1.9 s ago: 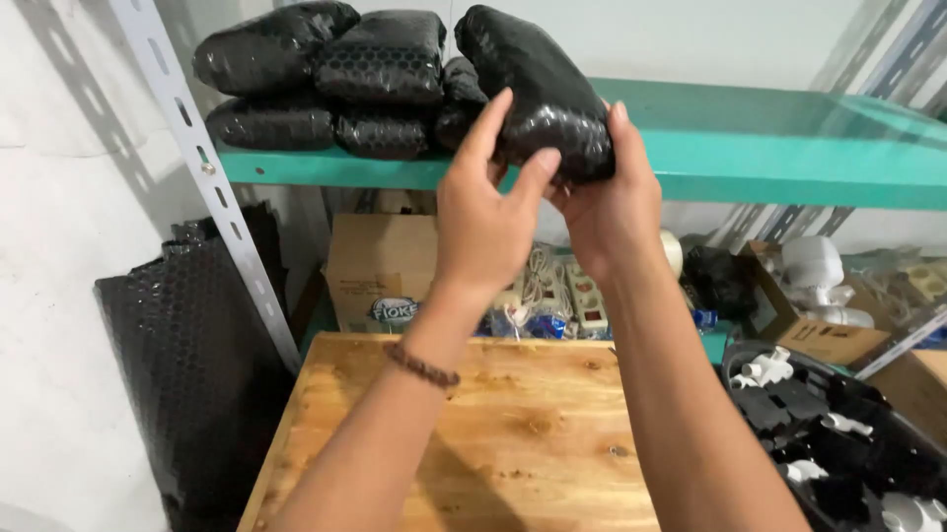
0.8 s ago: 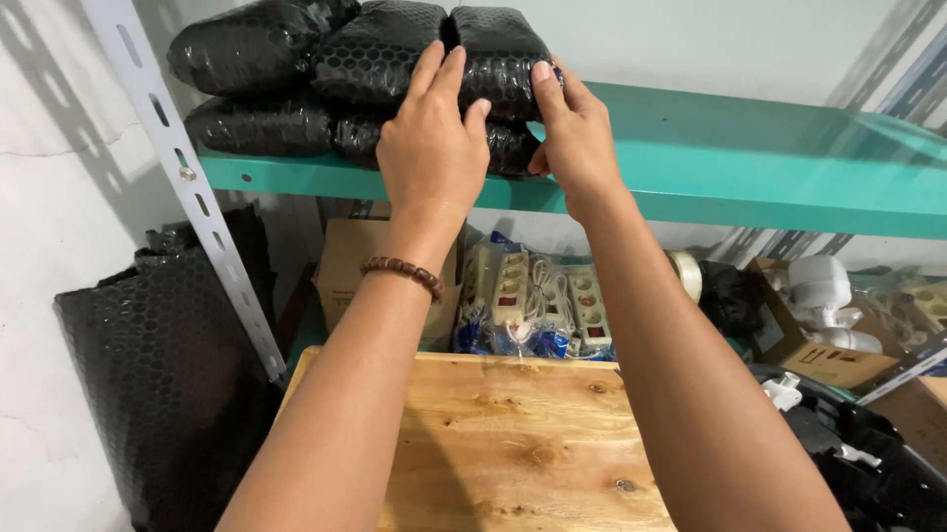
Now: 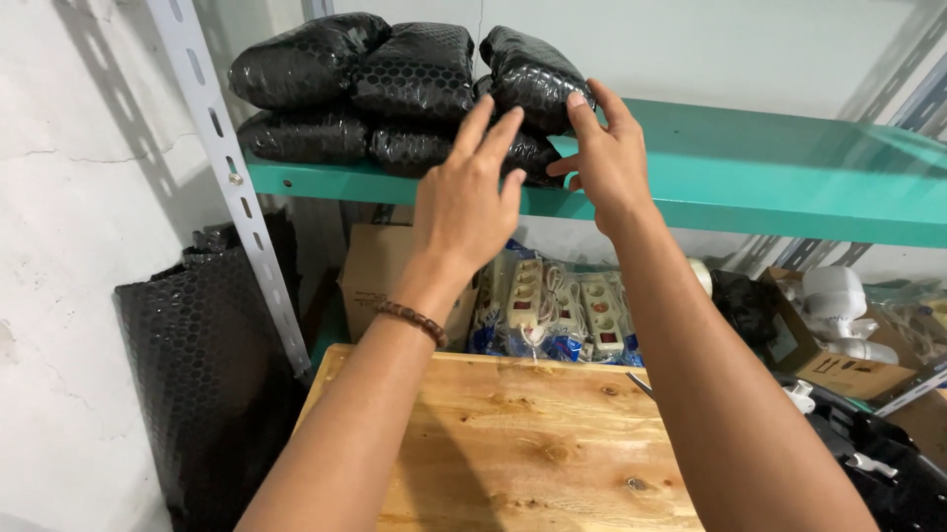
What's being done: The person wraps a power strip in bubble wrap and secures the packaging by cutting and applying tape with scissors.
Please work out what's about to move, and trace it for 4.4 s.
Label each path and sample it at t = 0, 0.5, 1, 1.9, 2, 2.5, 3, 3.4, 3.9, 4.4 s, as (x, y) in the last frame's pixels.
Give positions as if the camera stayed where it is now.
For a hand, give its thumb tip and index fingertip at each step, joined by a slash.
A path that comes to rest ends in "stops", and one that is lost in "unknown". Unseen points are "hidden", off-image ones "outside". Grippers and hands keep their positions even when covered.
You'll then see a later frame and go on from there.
black bubble-wrapped package: (533, 78) (534, 78) (592, 111) (593, 140) stops
black bubble wrap sheet: (200, 393) (200, 393) (200, 393) (200, 393) (200, 393) (176, 422) (187, 431) (181, 445) (194, 425) (396, 399)
left hand: (518, 169)/(517, 111) (512, 212)/(500, 151) (510, 214)/(498, 158) (469, 277)/(467, 256) (396, 305)/(401, 298) (166, 329)/(120, 291) (199, 303)/(180, 296) (212, 308)/(190, 322) (323, 394)/(329, 362) (379, 405)/(382, 397)
right hand: (575, 97)/(588, 80) (573, 98)/(571, 70) (636, 134)/(640, 112) (491, 256)/(481, 250) (431, 308)/(421, 299) (225, 391)/(229, 355) (213, 389)/(223, 349) (223, 370)/(231, 335) (304, 335)/(297, 329) (503, 326)/(503, 332)

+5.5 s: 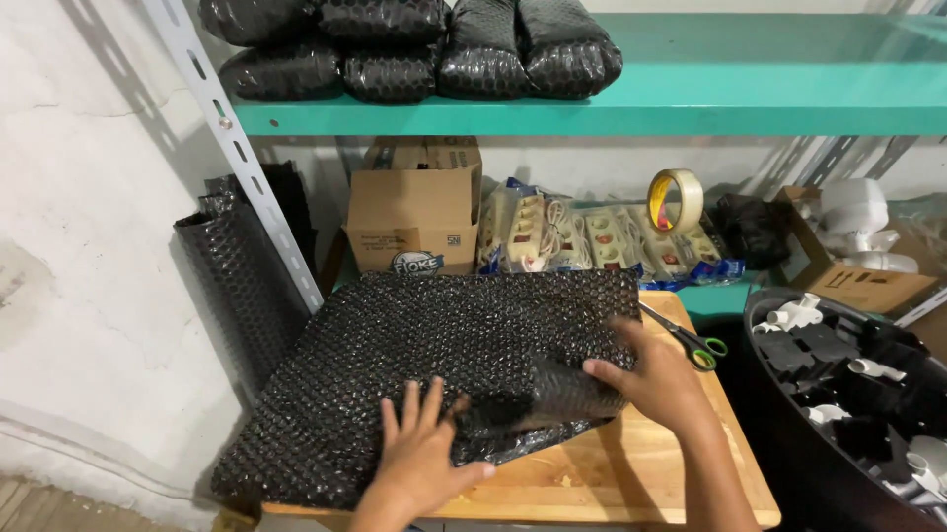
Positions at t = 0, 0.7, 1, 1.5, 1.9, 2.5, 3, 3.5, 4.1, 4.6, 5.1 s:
black bubble wrap sheet: (436, 377) (503, 404) (501, 399) (511, 392) (513, 392) (506, 391) (507, 394) (510, 395) (506, 389) (519, 363) (514, 364)
left hand: (498, 467)/(460, 408) (487, 420)/(471, 374) (477, 421)/(458, 370) (424, 383)/(404, 346) (402, 407)/(378, 365) (350, 422)/(311, 401) (345, 428)/(303, 425) (480, 394)/(450, 338) (509, 358)/(489, 311) (531, 288)/(520, 259) (533, 301)/(518, 271)
right hand: (588, 366)/(611, 321) (618, 457)/(615, 366) (619, 451)/(619, 369) (625, 447)/(641, 375) (602, 433)/(621, 366) (604, 431)/(623, 366) (612, 419)/(633, 371) (609, 427)/(630, 364) (568, 354)/(568, 302) (542, 237)/(556, 222) (513, 240)/(566, 236)

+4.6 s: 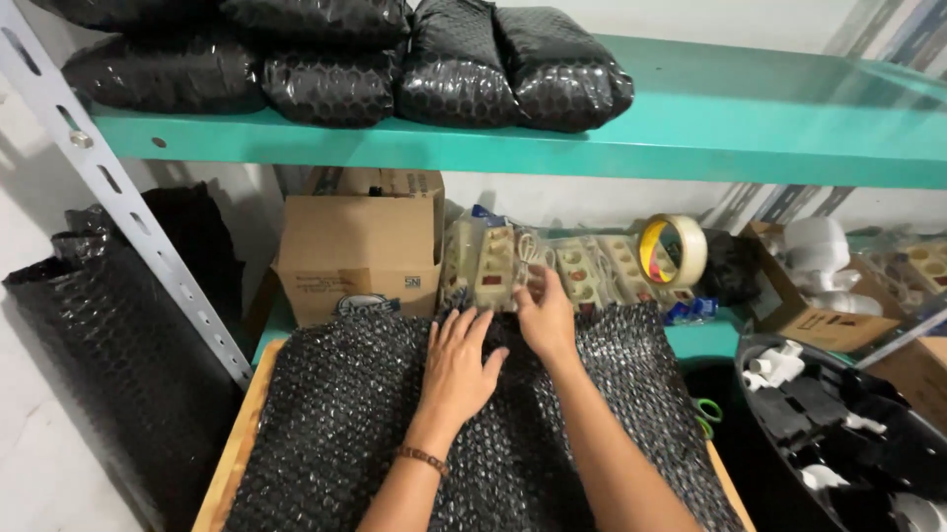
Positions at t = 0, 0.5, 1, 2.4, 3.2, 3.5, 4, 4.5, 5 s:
bagged cream power strip: (506, 263) (504, 262) (503, 263) (512, 262) (511, 266) (512, 265) (498, 275) (517, 428) (516, 521)
left hand: (504, 349)/(490, 312) (505, 361)/(486, 322) (507, 362)/(486, 322) (507, 365)/(485, 327) (508, 364)/(486, 327) (507, 371)/(486, 328) (476, 343)/(475, 318) (422, 305)/(438, 302) (420, 504)/(417, 463)
right hand: (514, 285)/(529, 265) (482, 288)/(540, 279) (506, 291)/(532, 276) (522, 279)/(549, 278) (504, 277)/(545, 282) (526, 269)/(562, 267) (554, 284)/(548, 261) (597, 435)/(559, 386) outside/(551, 462)

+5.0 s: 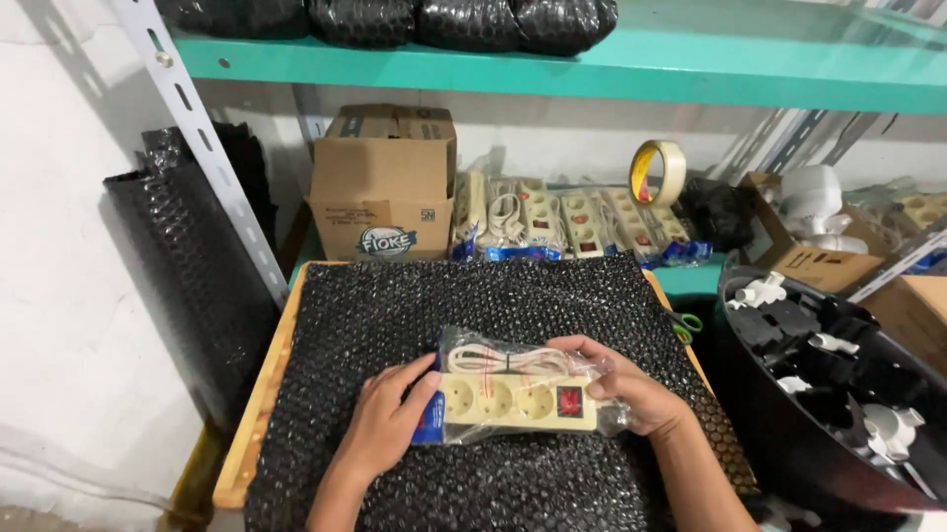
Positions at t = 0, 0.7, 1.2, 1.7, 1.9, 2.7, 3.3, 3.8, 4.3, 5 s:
bagged cream power strip: (515, 392) (501, 390) (502, 388) (494, 406) (494, 408) (492, 414) (492, 412) (493, 414) (502, 411) (503, 416)
left hand: (435, 372)/(433, 354) (430, 343)/(438, 332) (436, 395)/(424, 362) (432, 406)/(416, 361) (438, 409)/(415, 355) (421, 397)/(400, 361) (409, 395)/(411, 370) (418, 400)/(412, 365) (412, 400)/(412, 368) (398, 379)/(400, 361)
right hand: (586, 394)/(546, 349) (569, 395)/(551, 338) (598, 360)/(591, 353) (573, 396)/(562, 350) (571, 399)/(560, 349) (587, 380)/(563, 364) (570, 421)/(556, 365) (567, 453)/(556, 354) (556, 454)/(551, 359) (595, 370)/(583, 338)

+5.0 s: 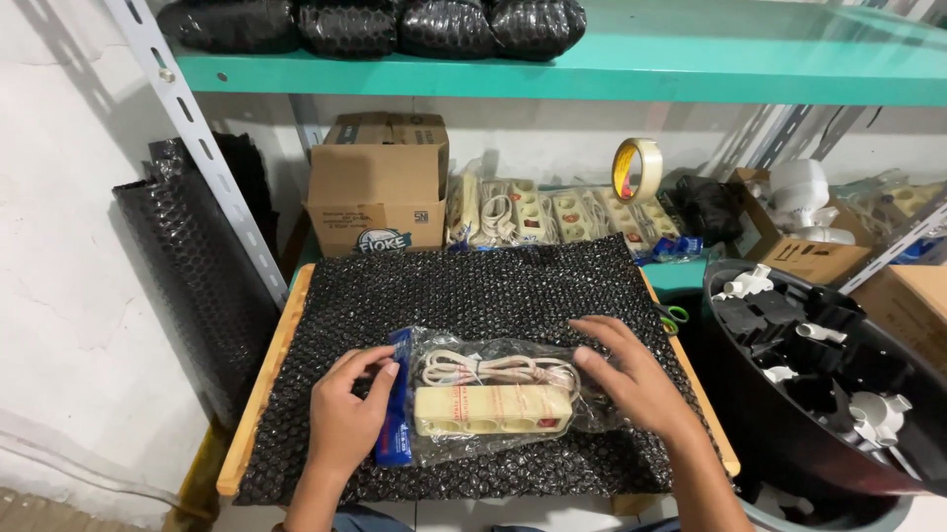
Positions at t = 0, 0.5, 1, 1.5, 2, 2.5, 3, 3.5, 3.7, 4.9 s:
bagged cream power strip: (493, 399) (492, 398) (490, 394) (491, 392) (490, 390) (490, 390) (491, 386) (495, 374) (494, 369) (481, 366)
left hand: (391, 365)/(393, 349) (410, 383)/(414, 363) (448, 479)/(442, 463) (465, 458)/(461, 426) (473, 521)/(470, 455) (473, 474)/(452, 482) (470, 447)/(467, 446) (472, 416)/(477, 400) (474, 403)/(474, 393) (458, 376)/(456, 363)
right hand: (577, 351)/(568, 323) (596, 335)/(588, 334) (580, 399)/(582, 389) (534, 428)/(533, 371) (545, 421)/(536, 391) (546, 421)/(536, 395) (548, 421)/(539, 394) (533, 419)/(530, 400) (531, 405)/(522, 385) (524, 365)/(543, 388)

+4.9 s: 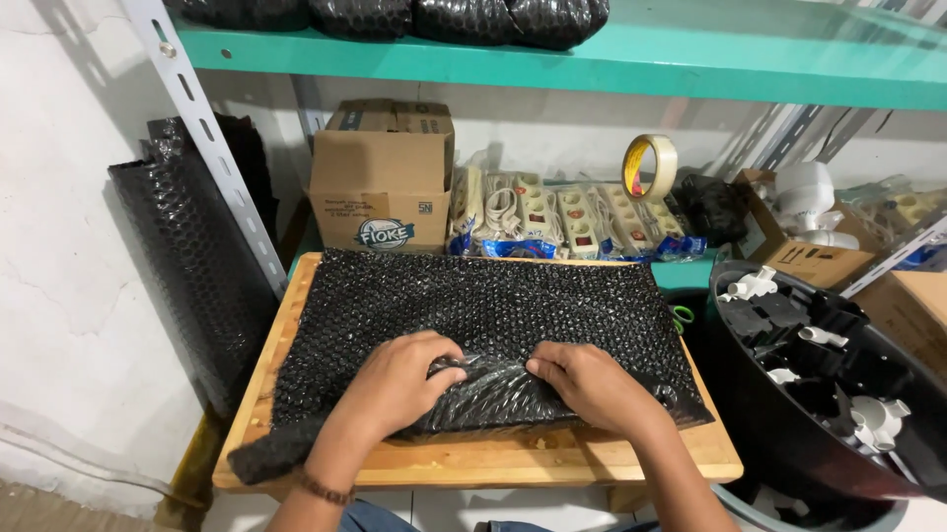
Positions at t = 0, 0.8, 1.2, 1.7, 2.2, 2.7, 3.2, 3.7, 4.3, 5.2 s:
black bubble wrap sheet: (482, 352) (481, 355) (484, 353) (485, 356) (475, 348) (474, 349) (476, 344) (481, 330) (484, 335) (482, 342)
left hand: (462, 373)/(459, 360) (481, 393)/(480, 367) (476, 379)/(477, 390) (477, 388)/(480, 380) (476, 377)/(473, 391) (479, 366)/(472, 380) (475, 358)/(466, 354) (440, 408)/(451, 343) (447, 371)/(447, 341) (433, 336)/(415, 346)
right hand: (529, 363)/(548, 388) (530, 369)/(536, 391) (534, 374)/(530, 367) (538, 377)/(552, 367) (544, 362)/(563, 387) (538, 433)/(518, 362) (528, 402)/(518, 351) (527, 388)/(526, 332) (550, 400)/(535, 328) (534, 343)/(546, 322)

